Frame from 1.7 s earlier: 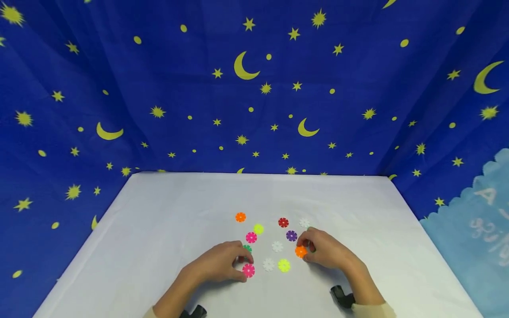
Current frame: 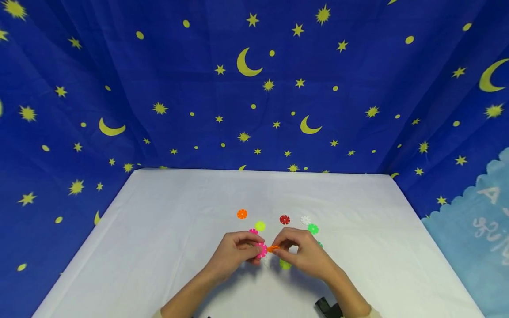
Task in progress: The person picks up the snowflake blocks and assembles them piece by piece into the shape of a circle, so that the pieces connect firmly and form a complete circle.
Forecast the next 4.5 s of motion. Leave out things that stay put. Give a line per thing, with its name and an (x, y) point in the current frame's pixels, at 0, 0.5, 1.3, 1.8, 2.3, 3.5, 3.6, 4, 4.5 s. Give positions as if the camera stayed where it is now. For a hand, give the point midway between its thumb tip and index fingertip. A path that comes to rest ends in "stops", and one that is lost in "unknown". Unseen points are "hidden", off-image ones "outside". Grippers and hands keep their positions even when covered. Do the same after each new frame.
orange snowflake block: (273, 248) (271, 250) (270, 247) (257, 256) (256, 258) (260, 266) stops
yellow snowflake block: (285, 263) (285, 263) (285, 263) (285, 261) (283, 254) (271, 249) stops
right hand: (271, 253) (270, 253) (271, 250) (281, 263) (280, 255) (269, 251) (269, 251) (268, 250) (278, 242)

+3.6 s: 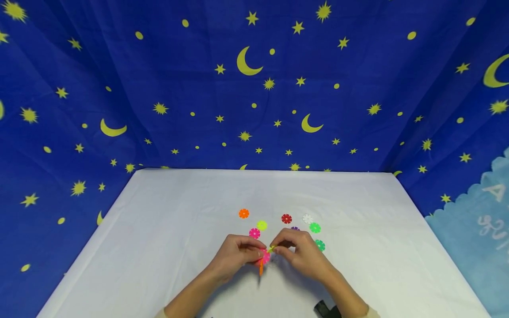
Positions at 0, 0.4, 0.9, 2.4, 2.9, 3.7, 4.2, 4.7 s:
pink snowflake block: (264, 256) (265, 257) (265, 256) (265, 255) (265, 255) (265, 258) (263, 263) (262, 269)
orange snowflake block: (261, 267) (263, 268) (263, 265) (263, 265) (262, 265) (264, 269) (264, 275) (268, 282)
yellow snowflake block: (272, 249) (272, 249) (271, 247) (271, 247) (272, 248) (270, 250) (267, 254) (264, 258)
white snowflake block: (280, 242) (280, 242) (280, 242) (284, 239) (281, 239) (276, 244) (271, 245) (267, 249)
right hand: (270, 251) (270, 250) (280, 242) (283, 237) (280, 237) (274, 242) (272, 242) (268, 244)

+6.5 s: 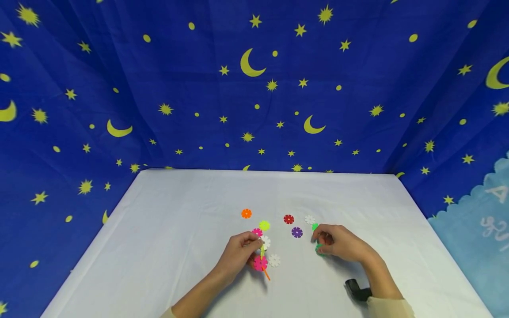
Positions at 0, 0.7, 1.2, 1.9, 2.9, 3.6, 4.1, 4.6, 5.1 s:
white snowflake block: (265, 242) (265, 244) (267, 247) stops
dark green snowflake block: (320, 246) (303, 236) (290, 238) (279, 242) (275, 245) stops
bright green snowflake block: (317, 228) (317, 228) (317, 228) (317, 228) (317, 228) (317, 228) (319, 228) (310, 227) (292, 235)
right hand: (314, 247) (303, 236) (290, 239) (279, 244) (275, 246) (311, 223) (316, 228) (309, 226) (289, 232)

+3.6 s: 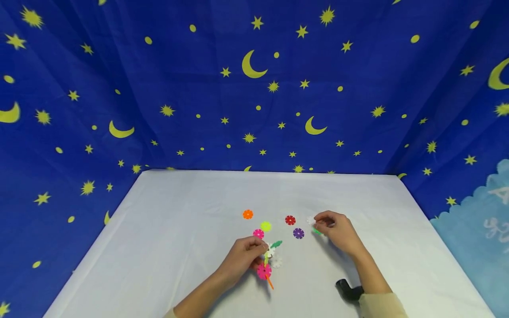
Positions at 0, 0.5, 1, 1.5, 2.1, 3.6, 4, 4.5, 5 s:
bright green snowflake block: (318, 231) (320, 229) (312, 228) (294, 236) (287, 240) (284, 241) (282, 240) (275, 243) (272, 242)
left hand: (267, 250) (267, 249) (267, 250) (266, 249) (266, 249) (269, 252) (268, 249) (271, 240) (271, 239)
right hand: (312, 224) (317, 229) (310, 227) (291, 233) (283, 237) (279, 238) stops

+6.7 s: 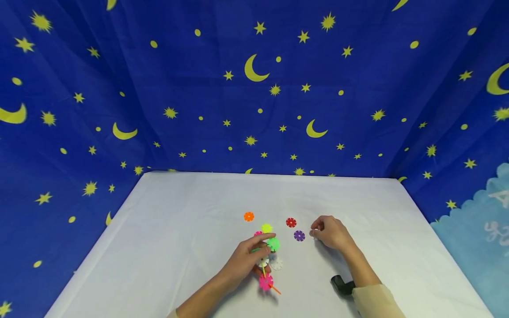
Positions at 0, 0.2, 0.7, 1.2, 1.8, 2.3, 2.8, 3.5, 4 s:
pink snowflake block: (266, 282) (265, 281) (257, 276) (253, 275) (253, 276) (253, 280) (251, 282) (252, 281) (253, 285)
orange snowflake block: (276, 290) (276, 289) (266, 287) (259, 284) (259, 285) (260, 290) (260, 291) (262, 288) (263, 293)
yellow snowflake block: (263, 271) (263, 271) (258, 266) (253, 264) (253, 266) hidden hidden (250, 270) (251, 274)
white snowflake block: (264, 262) (264, 262) (261, 258) (257, 256) (257, 258) (257, 261) (255, 263) stops
bright green snowflake block: (273, 245) (272, 244) (272, 243) (269, 242) (269, 243) (268, 245) (267, 247) (259, 244) (258, 244)
white snowflake block: (314, 231) (314, 233) (311, 224) (298, 231) (286, 238) (281, 242) (277, 243) (269, 239) (269, 242)
left hand: (271, 243) (271, 242) (269, 240) (265, 236) (265, 237) (266, 240) (266, 241) (261, 237) (263, 239)
right hand: (310, 232) (311, 234) (306, 225) (293, 235) (281, 243) (277, 248) (273, 249) (293, 235) (298, 235)

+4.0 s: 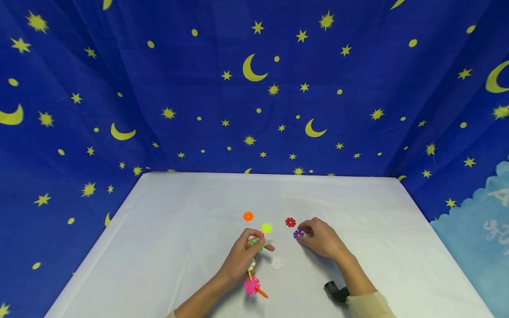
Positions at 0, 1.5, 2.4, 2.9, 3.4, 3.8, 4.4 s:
pink snowflake block: (252, 285) (253, 287) (253, 287) (251, 288) (253, 291) (257, 290) (259, 293)
purple snowflake block: (299, 235) (280, 238) (277, 238) (276, 239) (272, 242) (270, 242) (265, 240)
right hand: (298, 235) (280, 234) (277, 236) (276, 237) (273, 241) (271, 241) (271, 251)

